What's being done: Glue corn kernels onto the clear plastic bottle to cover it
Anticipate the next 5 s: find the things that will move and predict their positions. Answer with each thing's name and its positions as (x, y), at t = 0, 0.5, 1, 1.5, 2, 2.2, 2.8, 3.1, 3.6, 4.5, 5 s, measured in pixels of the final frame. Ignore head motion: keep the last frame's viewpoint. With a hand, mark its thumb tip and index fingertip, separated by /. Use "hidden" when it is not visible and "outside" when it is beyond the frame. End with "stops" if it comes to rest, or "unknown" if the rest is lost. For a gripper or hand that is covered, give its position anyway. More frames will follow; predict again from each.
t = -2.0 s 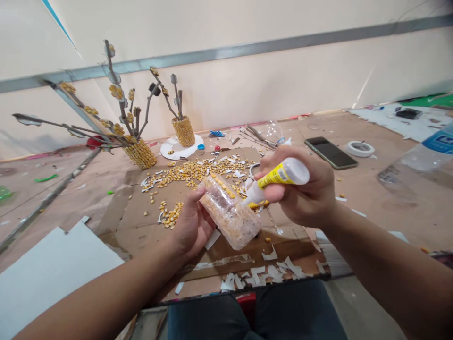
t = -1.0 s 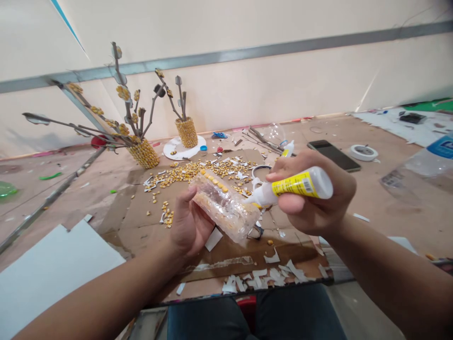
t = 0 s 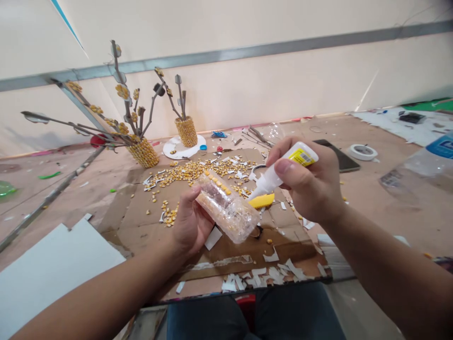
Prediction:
white glue bottle with yellow label: (285, 167) (290, 164) (278, 168) (280, 173) (290, 169) (283, 167) (283, 173) (284, 177) (287, 176) (289, 164) (283, 160)
right hand: (271, 162)/(272, 174) (273, 161)/(268, 168) (265, 182)/(259, 172) (264, 186)/(267, 190) (274, 179)/(277, 186) (269, 176)/(266, 180) (274, 186)/(265, 184) (277, 190)/(264, 187) (283, 185)/(268, 189) (277, 167)/(270, 173) (272, 158)/(273, 173)

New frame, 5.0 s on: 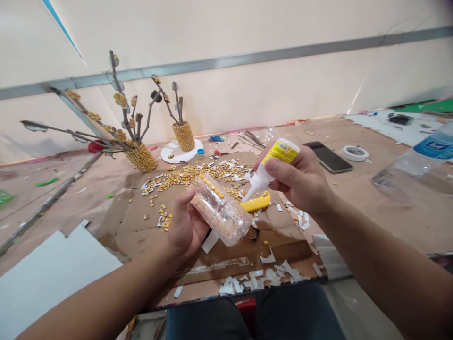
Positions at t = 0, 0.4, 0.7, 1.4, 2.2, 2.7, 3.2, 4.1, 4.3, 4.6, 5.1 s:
clear plastic bottle with corn kernels: (220, 210) (221, 211) (224, 213) (221, 211) (222, 211) (227, 215) (227, 217) (228, 218) (229, 219) (230, 221) (232, 224)
white glue bottle with yellow label: (273, 164) (285, 171) (281, 176) (282, 171) (281, 179) (271, 184) (265, 188) (273, 195) (276, 188) (274, 196) (275, 195)
left hand: (196, 187)/(207, 187) (197, 188)/(207, 190) (200, 190)/(210, 190) (198, 188)/(207, 190) (201, 188)/(209, 189) (205, 190)/(215, 188) (205, 191)/(214, 191) (205, 191)/(216, 190) (207, 192)/(216, 191) (208, 194)/(218, 195) (212, 195)/(224, 196)
right hand: (262, 163)/(265, 176) (266, 178)/(276, 176) (283, 194)/(280, 180) (276, 171)/(258, 176) (261, 171)/(281, 180) (250, 169)/(253, 168) (244, 177)/(252, 174) (282, 154)/(257, 181) (314, 138)/(262, 179) (310, 163)/(265, 185) (321, 152)/(259, 188)

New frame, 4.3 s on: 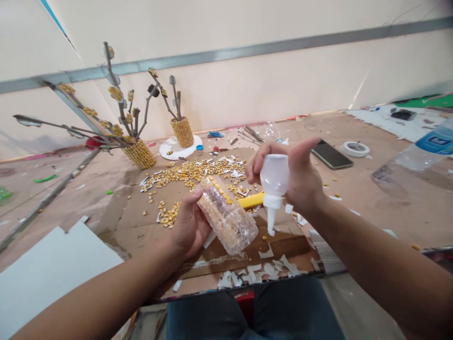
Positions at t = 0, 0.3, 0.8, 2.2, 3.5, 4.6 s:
white glue bottle with yellow label: (274, 183) (271, 191) (273, 190) (267, 180) (254, 188) (252, 190)
left hand: (204, 188)/(215, 186) (206, 190)/(216, 191) (210, 191)/(222, 192) (207, 192)/(223, 191) (203, 187)/(220, 182) (203, 187)/(221, 186)
right hand: (313, 130)/(260, 174) (308, 156)/(263, 180) (320, 144)/(256, 183) (296, 125)/(262, 164) (257, 170)/(249, 188) (252, 176)/(249, 185)

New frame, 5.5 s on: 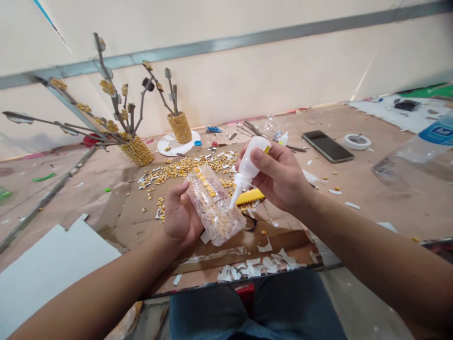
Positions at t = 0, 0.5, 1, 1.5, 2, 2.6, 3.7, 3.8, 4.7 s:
clear plastic bottle with corn kernels: (215, 205) (212, 203) (178, 175) (169, 166) (168, 167) (161, 170) (157, 170) stops
white glue bottle with yellow label: (250, 165) (240, 170) (250, 153) (250, 164) (259, 163) (255, 163) hidden hidden hidden
yellow utility knife: (248, 196) (248, 196) (248, 196) (248, 196) (248, 196) (248, 196) (238, 182) stops
left hand: (189, 179)/(210, 177) (184, 179)/(207, 178) (149, 160)/(171, 153) (163, 164)/(160, 149) (167, 170)/(163, 147) (154, 173)/(157, 149) (175, 205)/(179, 211) (176, 203)/(180, 209) (191, 199)/(187, 205)
right hand: (251, 148)/(249, 159) (245, 158)/(237, 163) (247, 153)/(262, 153) (240, 160)/(254, 149) (257, 159)/(261, 154) (245, 164)/(250, 161) (246, 187)/(246, 184) (245, 187)/(246, 184) (243, 184)/(241, 182)

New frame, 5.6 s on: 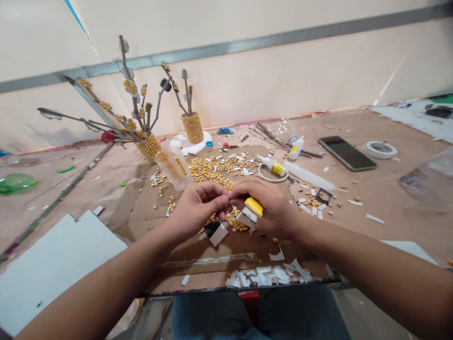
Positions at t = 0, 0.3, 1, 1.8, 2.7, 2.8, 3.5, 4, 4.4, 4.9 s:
clear plastic bottle with corn kernels: (173, 166) (173, 166) (173, 166) (173, 166) (173, 166) (173, 166) (189, 171) (225, 197) (225, 202) (227, 200)
yellow utility knife: (253, 208) (255, 197) (245, 198) (245, 199) (257, 202) (260, 202) (251, 182) (259, 182) (256, 179) (251, 182)
left hand: (239, 199)/(230, 201) (238, 197)/(231, 202) (230, 192)/(225, 199) (226, 191)/(224, 201) (235, 194)/(232, 205) (236, 196)/(232, 204) (189, 177)/(183, 145) (213, 190)/(213, 160) (215, 193)/(213, 163) (220, 194)/(215, 163)
right hand: (238, 204)/(231, 202) (233, 200)/(237, 199) (227, 206)/(246, 202) (225, 209)/(243, 202) (232, 204)/(224, 197) (233, 202)/(228, 198) (232, 193)/(235, 196) (233, 199)/(240, 201) (232, 206)/(241, 193) (234, 208)/(242, 187)

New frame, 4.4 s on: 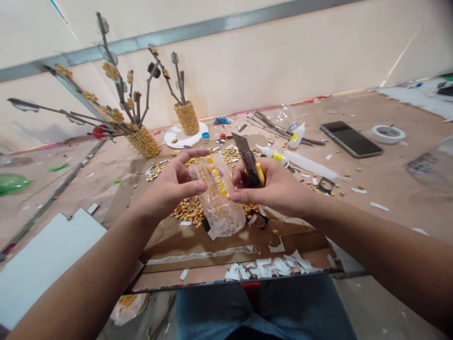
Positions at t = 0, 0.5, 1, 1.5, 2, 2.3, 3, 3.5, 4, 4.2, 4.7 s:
clear plastic bottle with corn kernels: (217, 195) (219, 194) (220, 192) (166, 157) (166, 163) (161, 160) stops
yellow utility knife: (253, 170) (248, 173) (247, 172) (253, 168) (241, 182) (240, 181) (246, 176) (246, 174) (248, 187) (242, 198) (252, 180)
left hand: (208, 186)/(206, 155) (213, 187)/(209, 154) (217, 187)/(209, 154) (170, 157)/(147, 127) (169, 168)/(163, 131) (157, 152)/(152, 128) (190, 181)/(198, 181) (204, 198)/(209, 203) (224, 191)/(218, 194) (233, 189)/(225, 195) (223, 183)/(218, 190)
right hand: (227, 199)/(237, 185) (229, 202)/(237, 179) (230, 200)/(235, 179) (251, 173)/(248, 175) (240, 187)/(229, 183) (239, 186)/(232, 184) (245, 181)/(248, 181) (239, 180)/(242, 179) (235, 191)/(225, 183) (238, 195)/(218, 191) (228, 189)/(234, 187)

